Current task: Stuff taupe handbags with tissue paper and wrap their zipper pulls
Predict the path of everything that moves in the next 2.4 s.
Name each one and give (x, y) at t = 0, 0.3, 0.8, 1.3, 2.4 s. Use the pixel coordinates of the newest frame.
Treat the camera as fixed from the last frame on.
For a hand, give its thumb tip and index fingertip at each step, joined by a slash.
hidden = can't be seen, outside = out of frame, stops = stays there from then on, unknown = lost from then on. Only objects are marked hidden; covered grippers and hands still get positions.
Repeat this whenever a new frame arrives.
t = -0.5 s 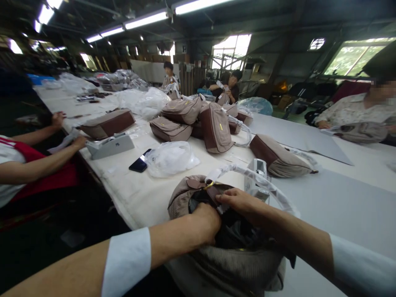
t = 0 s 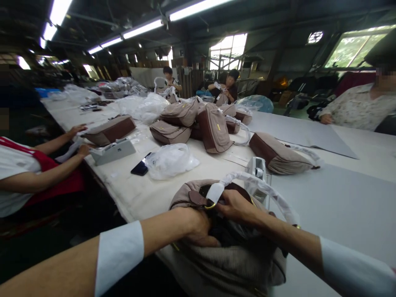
taupe corduroy handbag: (229, 241) (230, 245) (206, 222) (202, 206) (201, 207)
coiled dark brown strap: hidden hidden (190, 201) (200, 195) (200, 195)
white tissue paper sheet: (343, 210) (343, 210) (343, 210) outside outside
right hand: (216, 205)/(216, 207) (216, 227)/(214, 221) (209, 211)/(207, 207) (322, 296)/(310, 284) (327, 259)/(321, 250)

